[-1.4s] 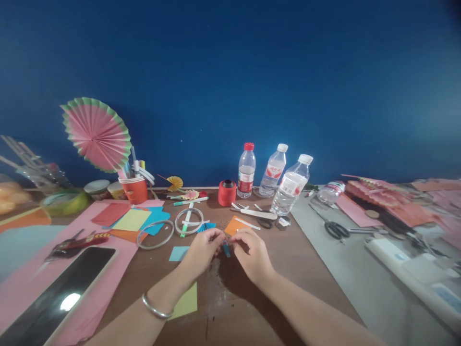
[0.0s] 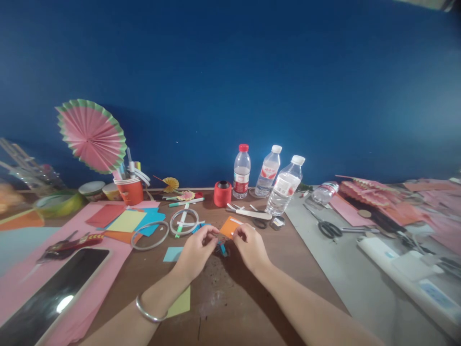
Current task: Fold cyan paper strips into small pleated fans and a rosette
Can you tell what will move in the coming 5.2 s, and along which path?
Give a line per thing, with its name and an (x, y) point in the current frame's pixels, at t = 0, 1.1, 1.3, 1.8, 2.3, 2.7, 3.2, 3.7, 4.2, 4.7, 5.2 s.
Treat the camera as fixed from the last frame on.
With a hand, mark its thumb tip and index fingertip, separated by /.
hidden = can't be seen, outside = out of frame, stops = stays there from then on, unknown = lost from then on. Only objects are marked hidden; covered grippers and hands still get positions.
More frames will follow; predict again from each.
left hand: (216, 240)/(219, 235) (220, 245)/(224, 241) (217, 244)/(223, 241) (222, 247)/(225, 244) (218, 243)/(221, 245) (215, 246)/(217, 250) (216, 239)/(221, 233) (222, 243)/(221, 246) (218, 243)/(221, 248) (218, 238)/(219, 242) (218, 239)/(219, 243)
right hand: (238, 235)/(235, 239) (242, 229)/(241, 235) (242, 229)/(240, 235) (233, 244)/(226, 243) (225, 247)/(223, 241) (225, 247)/(223, 250) (227, 242)/(226, 244) (228, 241)/(226, 246) (230, 241)/(227, 248) (229, 240)/(225, 245) (230, 237)/(226, 238)

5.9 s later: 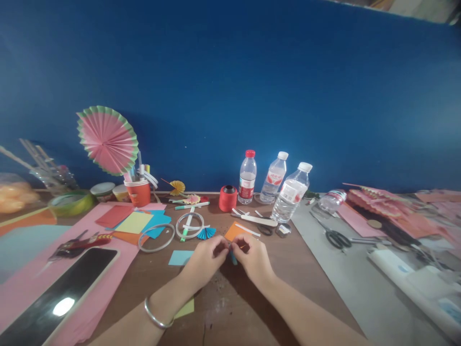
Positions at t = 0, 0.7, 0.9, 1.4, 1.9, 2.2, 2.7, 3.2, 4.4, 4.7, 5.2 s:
left hand: (224, 250)/(229, 252) (225, 250)/(223, 253) (226, 250)/(224, 254) (225, 246)/(227, 249) (226, 246)/(227, 249) (227, 247)/(228, 250) (212, 243)/(219, 246) (229, 250)/(231, 246) (231, 246)/(231, 251) stops

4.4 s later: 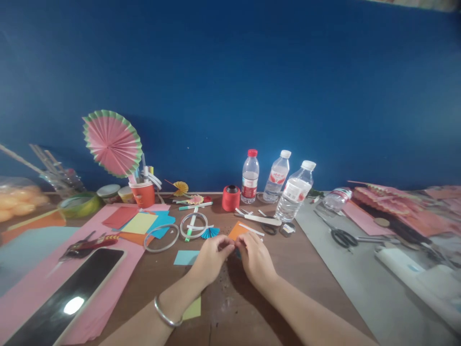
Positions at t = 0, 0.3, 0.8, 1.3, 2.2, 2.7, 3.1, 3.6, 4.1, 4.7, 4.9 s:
small pleated cyan paper strip: (237, 253) (236, 256) (233, 252) (230, 248) (234, 251) (235, 252) (235, 251) (237, 250) (234, 251) (227, 252) (226, 250)
left hand: (235, 245)/(236, 250) (234, 243)/(234, 249) (234, 243)/(233, 249) (227, 236)/(227, 244) (231, 244)/(233, 246) (230, 247)/(232, 251) (230, 247)/(232, 252) (233, 254)/(235, 259) (230, 243)/(231, 248) (228, 238)/(229, 245) (228, 238)/(229, 243)
right hand: (240, 242)/(238, 248) (240, 245)/(236, 247) (239, 247)/(238, 251) (243, 247)/(240, 250) (242, 243)/(242, 250) (242, 245)/(242, 250) (242, 245)/(243, 250) (244, 244)/(243, 250) (242, 241)/(241, 246) (236, 249)/(233, 249) (232, 253)/(232, 249)

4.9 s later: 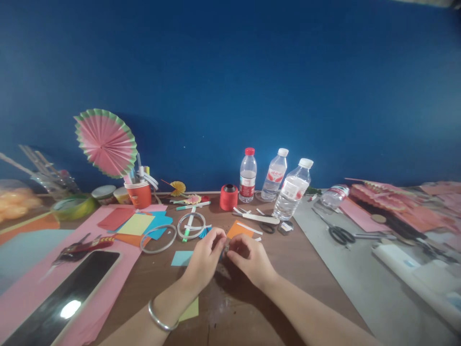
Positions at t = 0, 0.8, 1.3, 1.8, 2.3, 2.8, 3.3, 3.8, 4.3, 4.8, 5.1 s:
black-handled scissors: (264, 227) (264, 227) (264, 227) (264, 227) (264, 227) (264, 227) (264, 227) (265, 229) (265, 231) (250, 236) (250, 230)
flat white paper knife: (261, 218) (261, 218) (261, 218) (261, 218) (261, 218) (261, 218) (261, 218) (261, 218) (253, 228) (243, 238) (240, 244)
bunch of thin white paper strips: (241, 211) (241, 211) (241, 211) (241, 211) (241, 211) (241, 211) (241, 211) (241, 211) (240, 215) (231, 224) (231, 220)
left hand: (226, 238)/(227, 243) (228, 235)/(229, 239) (229, 240)/(230, 240) (229, 250)/(230, 247) (230, 251)/(232, 250) (232, 256)/(237, 246) (230, 260)/(238, 246) (228, 258)/(238, 244) (228, 260)/(238, 246) (226, 249)/(232, 238) (226, 248)/(232, 235)
right hand: (230, 253)/(230, 249) (226, 253)/(224, 250) (230, 247)/(233, 253) (235, 242)/(234, 248) (234, 242)/(235, 247) (237, 238)/(237, 243) (236, 239)/(236, 245) (259, 226)/(255, 224) (267, 232)/(263, 228) (253, 239)/(253, 239) (258, 231)/(253, 226)

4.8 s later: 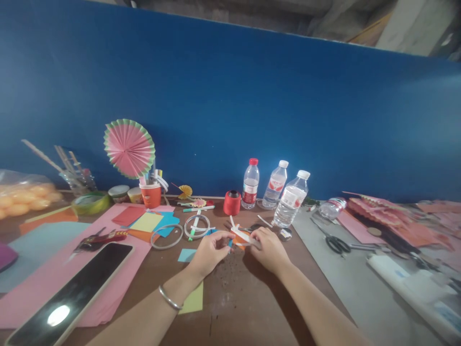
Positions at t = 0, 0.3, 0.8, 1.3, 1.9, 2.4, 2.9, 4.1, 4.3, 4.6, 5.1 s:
small pleated cyan paper strip: (230, 244) (229, 243) (232, 246) (228, 242) hidden hidden (218, 236) (207, 231) (210, 234) (213, 236) (211, 230)
black-handled scissors: (251, 238) (252, 233) (252, 232) (253, 229) (247, 233) (252, 227) (247, 232) (242, 235) (240, 238) stops
flat white paper knife: (246, 237) (243, 244) (243, 244) (251, 242) (240, 248) stops
bunch of thin white paper strips: (234, 226) (234, 222) (234, 222) (239, 218) (229, 223) (240, 212) (235, 220) (214, 217) (214, 219) (213, 222) (212, 226)
left hand: (230, 248)/(236, 238) (229, 247)/(235, 236) (229, 251)/(241, 242) (226, 246)/(235, 236) (232, 240)/(229, 234) (233, 239)/(231, 242) (229, 235)/(230, 235) (217, 225)/(218, 228) (221, 228)/(222, 232) (226, 230)/(223, 237) (224, 229)/(221, 227)
right hand: (255, 241)/(254, 242) (259, 234)/(255, 230) (257, 236)/(256, 233) (259, 233)/(262, 219) (248, 240)/(252, 223) (253, 233)/(259, 220) (249, 236)/(255, 221) (246, 242)/(249, 225) (245, 245)/(246, 229) (242, 248)/(244, 230) (241, 247)/(242, 229)

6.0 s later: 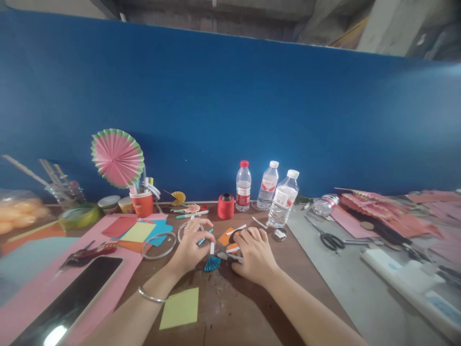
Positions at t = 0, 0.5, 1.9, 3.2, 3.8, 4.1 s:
black-handled scissors: (230, 249) (231, 248) (239, 248) (259, 228) (248, 241) (237, 250)
bunch of thin white paper strips: (212, 248) (210, 246) (238, 231) (253, 231) (259, 233) (259, 233)
left hand: (212, 241)/(215, 245) (211, 238)/(216, 242) (229, 245)/(229, 239) (213, 257)/(217, 257) (218, 253)/(224, 252) (225, 249)/(225, 247)
right hand: (234, 259)/(236, 244) (236, 257)/(237, 240) (232, 252)/(231, 248) (254, 227)/(255, 229) (240, 242)/(236, 236) (231, 252)/(229, 249)

